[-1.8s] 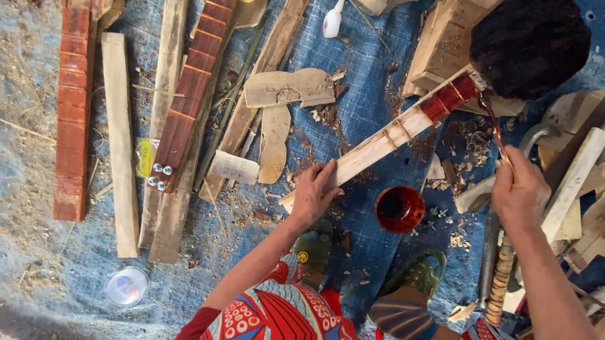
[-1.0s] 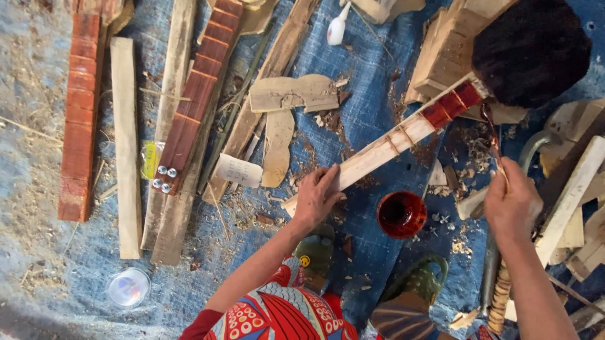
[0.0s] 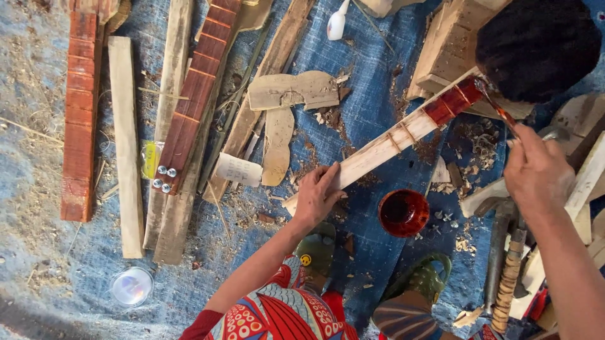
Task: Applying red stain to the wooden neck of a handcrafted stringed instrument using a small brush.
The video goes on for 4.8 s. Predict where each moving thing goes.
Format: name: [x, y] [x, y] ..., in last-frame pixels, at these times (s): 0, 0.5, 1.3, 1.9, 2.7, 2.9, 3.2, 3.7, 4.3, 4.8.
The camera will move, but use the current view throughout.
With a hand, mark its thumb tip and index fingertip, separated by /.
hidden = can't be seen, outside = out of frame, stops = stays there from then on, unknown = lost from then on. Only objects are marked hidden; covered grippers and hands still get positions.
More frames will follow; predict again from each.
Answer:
small stain brush: [503, 114] [500, 115] [498, 114] [501, 126] [517, 148] [478, 208] [423, 234] [421, 246] [513, 137] [507, 118]
stringed instrument with black body and partly stained neck: [429, 115] [428, 115] [428, 110] [427, 112] [425, 110] [429, 102] [432, 105] [432, 107] stops
right hand: [522, 145]/[521, 127] [516, 145]/[517, 129] [512, 145]/[512, 130] [520, 160]/[520, 143] [527, 187]/[531, 168] [494, 240]/[493, 224] [438, 259]/[437, 247] [435, 266]/[433, 255] [523, 167]/[528, 151] [521, 147]/[521, 135]

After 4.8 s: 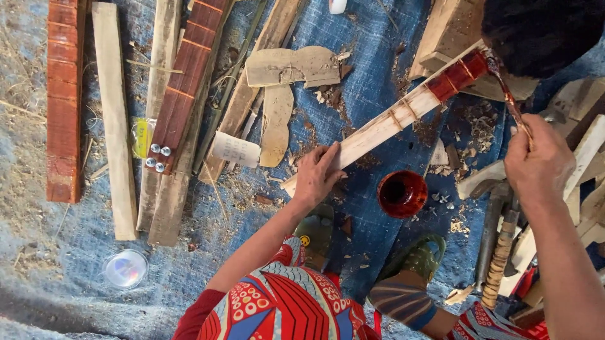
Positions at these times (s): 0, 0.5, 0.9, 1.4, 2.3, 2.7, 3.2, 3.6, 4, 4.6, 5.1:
small stain brush: [510, 101] [519, 97] [515, 97] [506, 90] [504, 92] [495, 85] [483, 76] [482, 75] [481, 74] [482, 81] [496, 106]
right hand: [524, 131]/[524, 118] [535, 123]/[538, 108] [534, 126]/[538, 113] [519, 118]/[521, 104] [515, 124]/[519, 107] [505, 123]/[503, 99] [479, 116]/[487, 88] [480, 111]/[488, 88] [479, 114]/[487, 91] [481, 119]/[488, 99] [498, 147]/[502, 124]

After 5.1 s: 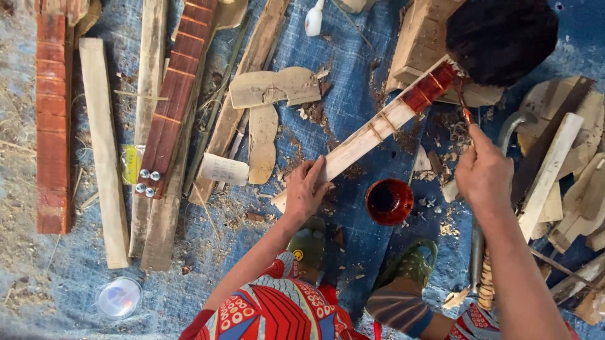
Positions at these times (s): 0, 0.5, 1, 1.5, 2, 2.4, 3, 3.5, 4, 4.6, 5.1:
small stain brush: [466, 112] [472, 109] [469, 113] [466, 114] [479, 113] [476, 109] [468, 127] [480, 103] [514, 129] [465, 94] [453, 86]
stringed instrument with black body and partly stained neck: [408, 104] [408, 104] [406, 101] [406, 103] [406, 102] [407, 103] [393, 100] [426, 94] [426, 94] [389, 66] [374, 59]
left hand: [331, 186]/[323, 158] [331, 187]/[323, 157] [331, 186]/[323, 157] [330, 186]/[323, 157] [329, 186]/[322, 157] [329, 186]/[322, 156] [327, 192]/[316, 163] [315, 206]/[300, 182] [197, 183]/[182, 167] [321, 183]/[310, 153] [285, 171]/[274, 161]
right hand: [472, 151]/[474, 129] [481, 144]/[482, 122] [474, 144]/[477, 121] [480, 147]/[479, 125] [491, 147]/[489, 123] [490, 142]/[488, 119] [475, 161]/[480, 138] [486, 126]/[493, 116] [514, 151]/[521, 141] [471, 120]/[474, 108] [455, 108]/[458, 94]

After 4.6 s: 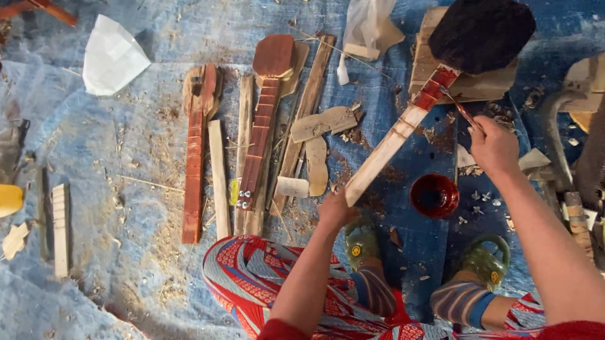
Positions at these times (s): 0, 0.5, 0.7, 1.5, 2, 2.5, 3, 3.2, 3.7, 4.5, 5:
small stain brush: [463, 112] [452, 110] [465, 104] [451, 112] [446, 111] [438, 111] [440, 106] [442, 104] [447, 105] [459, 94] [466, 91]
stringed instrument with black body and partly stained neck: [416, 113] [404, 112] [395, 105] [404, 105] [407, 102] [404, 103] [405, 104] [404, 103] [405, 104] stops
left hand: [358, 213]/[347, 189] [334, 210]/[324, 202] [322, 203]/[313, 198] [328, 196]/[316, 194] [328, 192]/[315, 193] [329, 192]/[316, 193] [330, 193]/[316, 194] [331, 195]/[318, 195] [330, 197]/[318, 198] [331, 201]/[320, 197] [330, 203]/[317, 199]
right hand: [479, 131]/[479, 121] [462, 126]/[461, 114] [472, 126]/[476, 114] [457, 124]/[457, 115] [444, 130]/[444, 125] [433, 129]/[437, 123] [436, 122]/[440, 117] [438, 120]/[441, 116] [452, 119]/[452, 113] [466, 112]/[470, 105] [480, 108]/[480, 97]

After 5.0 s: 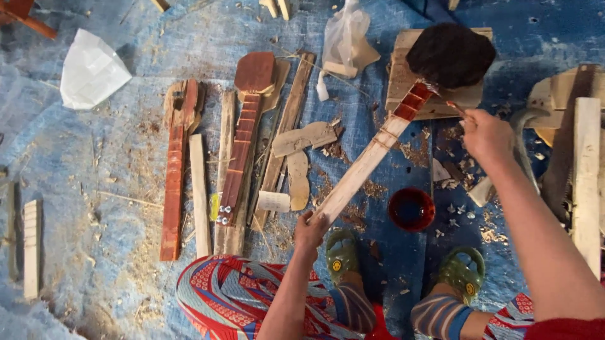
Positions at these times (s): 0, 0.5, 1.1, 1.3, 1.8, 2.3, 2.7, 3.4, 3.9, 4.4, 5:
small stain brush: [456, 108] [453, 120] [458, 127] [444, 130] [440, 156] [456, 232] [452, 233] [455, 175] [424, 140] [429, 135] [429, 151]
stringed instrument with black body and partly stained neck: [397, 124] [400, 126] [400, 125] [405, 126] [407, 120] [410, 119] [410, 123] [409, 126] stops
right hand: [470, 124]/[470, 113] [467, 136]/[468, 127] [474, 142]/[474, 134] [461, 146]/[458, 135] [458, 177]/[456, 163] [474, 249]/[472, 236] [467, 246]/[465, 239] [464, 184]/[457, 175] [439, 154]/[437, 145] [445, 148]/[443, 141] [446, 164]/[442, 152]

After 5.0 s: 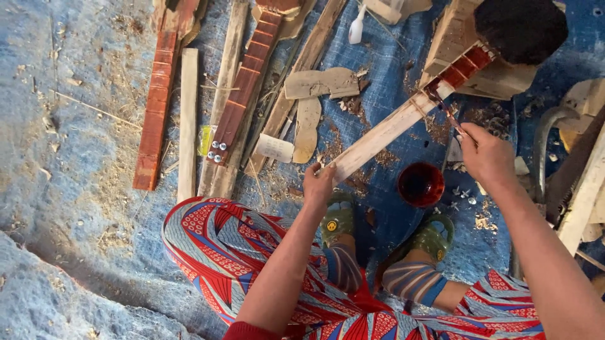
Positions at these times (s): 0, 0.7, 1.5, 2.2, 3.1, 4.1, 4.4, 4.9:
small stain brush: [452, 120] [452, 120] [459, 119] [467, 123] [473, 116] [458, 121] [453, 128] [450, 132]
right hand: [466, 137]/[464, 124] [466, 138]/[465, 124] [470, 141]/[473, 125] [477, 146]/[480, 130] [486, 141]/[489, 122] [466, 136]/[465, 124] [462, 137]/[462, 127] [459, 144]/[459, 134]

